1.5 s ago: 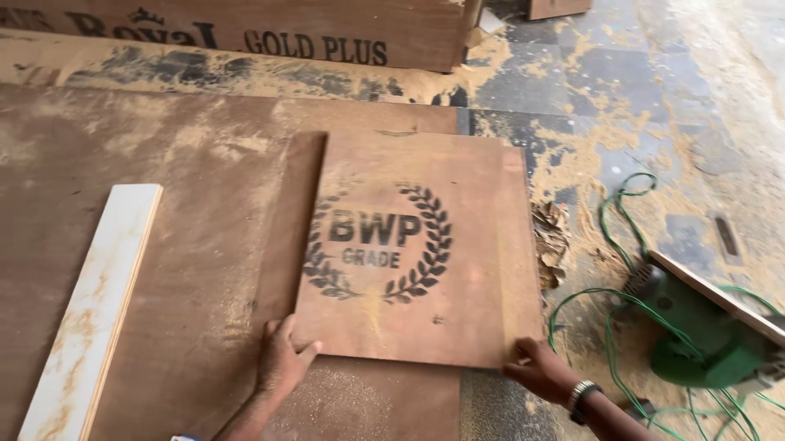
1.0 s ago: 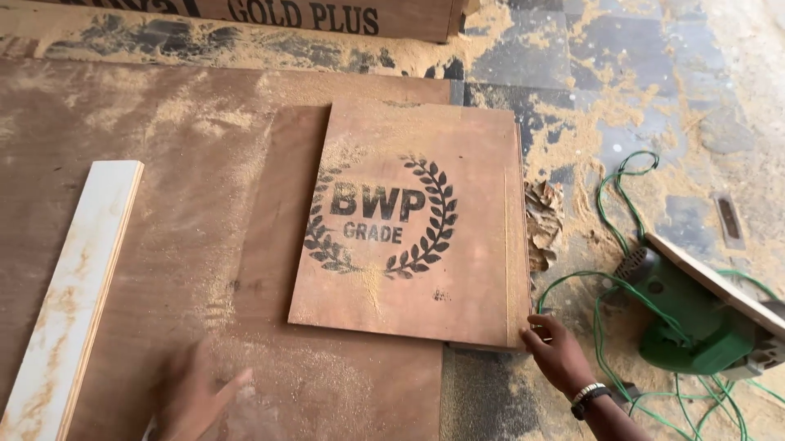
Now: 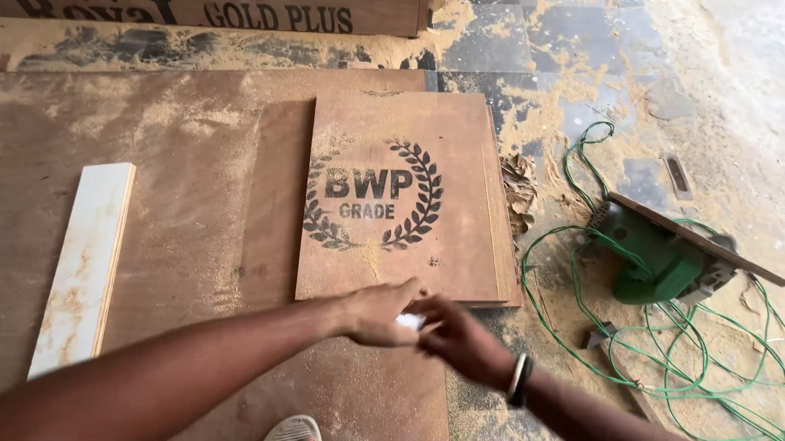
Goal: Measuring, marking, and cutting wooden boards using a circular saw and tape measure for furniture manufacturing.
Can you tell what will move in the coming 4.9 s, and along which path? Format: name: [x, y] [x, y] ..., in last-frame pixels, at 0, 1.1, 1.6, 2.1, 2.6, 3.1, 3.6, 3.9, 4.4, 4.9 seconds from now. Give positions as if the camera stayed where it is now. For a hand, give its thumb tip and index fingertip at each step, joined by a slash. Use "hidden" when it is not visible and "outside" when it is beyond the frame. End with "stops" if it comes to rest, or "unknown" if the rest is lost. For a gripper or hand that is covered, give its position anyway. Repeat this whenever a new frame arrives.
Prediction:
BWP-stamped plywood board: [401, 192] [401, 192] [401, 192] [401, 192] [401, 192] [401, 192] [401, 192] [401, 192] [401, 182] [406, 220]
white and blue tape measure: [408, 322] [292, 264] [285, 263] [291, 258] [288, 258] [289, 257] [288, 256] [289, 255] [291, 269] [288, 320]
pink pen: hidden hidden hidden hidden [462, 275] [460, 275] [460, 274] [461, 274] [548, 254] [524, 291]
left hand: [420, 343]/[417, 304] [303, 270]/[299, 274] [294, 265]/[299, 272] [300, 266]/[301, 269] [295, 270]/[297, 266] [296, 269]/[296, 264] [297, 267]/[297, 262] [297, 267]/[297, 262] [302, 258]/[300, 258] [299, 303]/[296, 304]
right hand: [415, 343]/[402, 315] [512, 268]/[520, 260] unknown

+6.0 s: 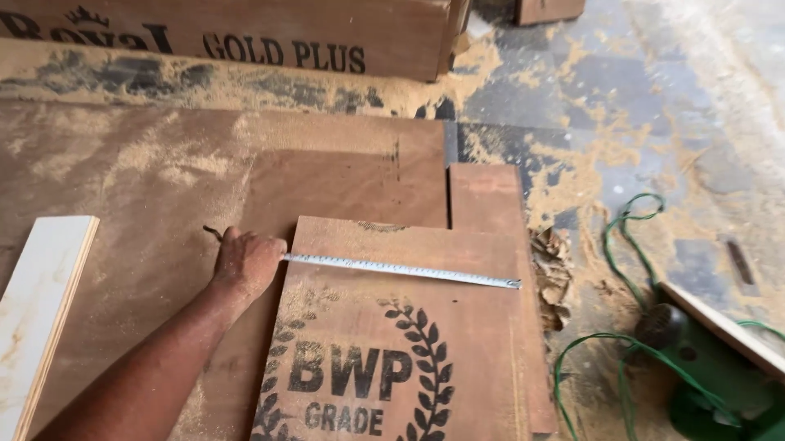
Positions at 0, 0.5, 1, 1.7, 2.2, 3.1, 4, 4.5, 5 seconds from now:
BWP-stamped plywood board: [395, 367] [395, 367] [395, 367] [395, 367] [395, 367] [395, 367] [395, 367] [395, 367] [388, 353]
white and blue tape measure: [267, 256] [270, 254] [275, 248] [279, 248] [279, 249] [277, 248] [248, 328] outside outside
pink pen: hidden [506, 277] [479, 283] [477, 279] [478, 280] [493, 281] outside hidden hidden
left hand: [271, 256]/[270, 263] [275, 256]/[279, 256] [282, 253]/[284, 250] [283, 249]/[287, 246] [285, 247]/[288, 247] [284, 247]/[285, 250] [283, 323]/[265, 295] [203, 414]/[196, 358] [269, 429]/[236, 440]

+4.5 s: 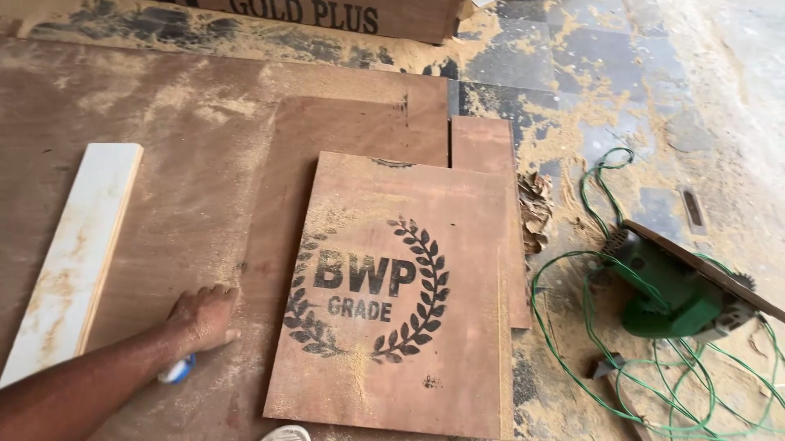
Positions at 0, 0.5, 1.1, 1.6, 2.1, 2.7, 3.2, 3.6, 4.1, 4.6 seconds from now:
BWP-stamped plywood board: [400, 284] [396, 287] [403, 284] [425, 212] [427, 200] [430, 203] [439, 201] stops
long white plank: [71, 269] [71, 269] [71, 269] [71, 269] [71, 269] [71, 269] [71, 269] [85, 289] [357, 213] [420, 227]
left hand: [234, 339]/[226, 293] [293, 351]/[266, 356] [302, 346]/[283, 351] [336, 261]/[320, 262] [340, 254]/[324, 253] [338, 256]/[327, 254] [226, 272]/[171, 247] [108, 352]/[67, 362] [386, 196]/[342, 205] [438, 228]/[380, 202]

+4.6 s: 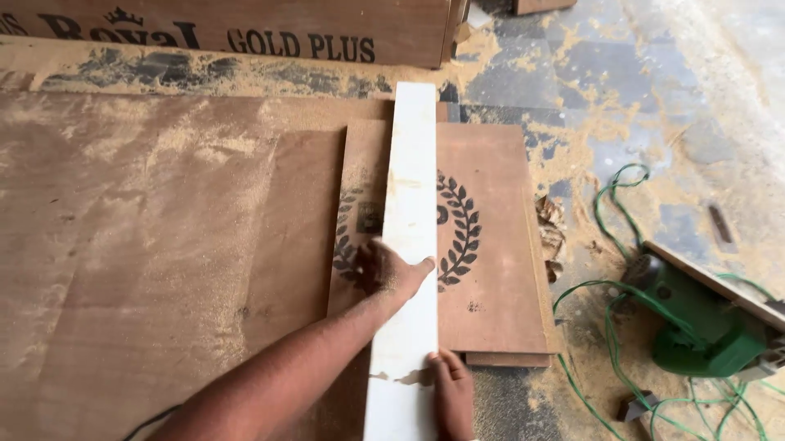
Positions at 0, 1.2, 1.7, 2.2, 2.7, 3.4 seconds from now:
long white plank: [408, 263] [439, 226] [437, 223] [436, 220] [433, 227] [426, 231]
left hand: [431, 260]/[368, 239] [458, 206]/[415, 168] [451, 208]/[415, 170] [453, 200]/[416, 164] [452, 192]/[409, 156] [449, 194]/[410, 159]
right hand: [431, 354]/[423, 350] [455, 353]/[447, 357] [454, 350]/[446, 354] [448, 355]/[446, 359] [441, 371]/[438, 372] [434, 376]/[431, 378]

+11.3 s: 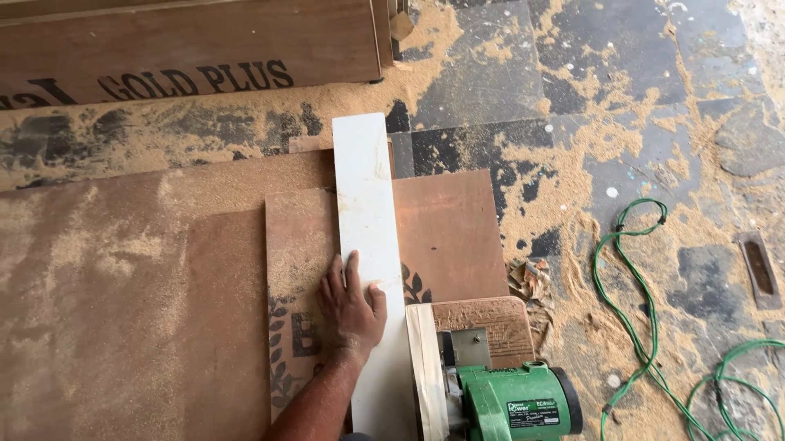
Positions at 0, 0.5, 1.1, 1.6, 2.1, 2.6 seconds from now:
green circular saw: hidden hidden [479, 321] [477, 279] [472, 244] [467, 202]

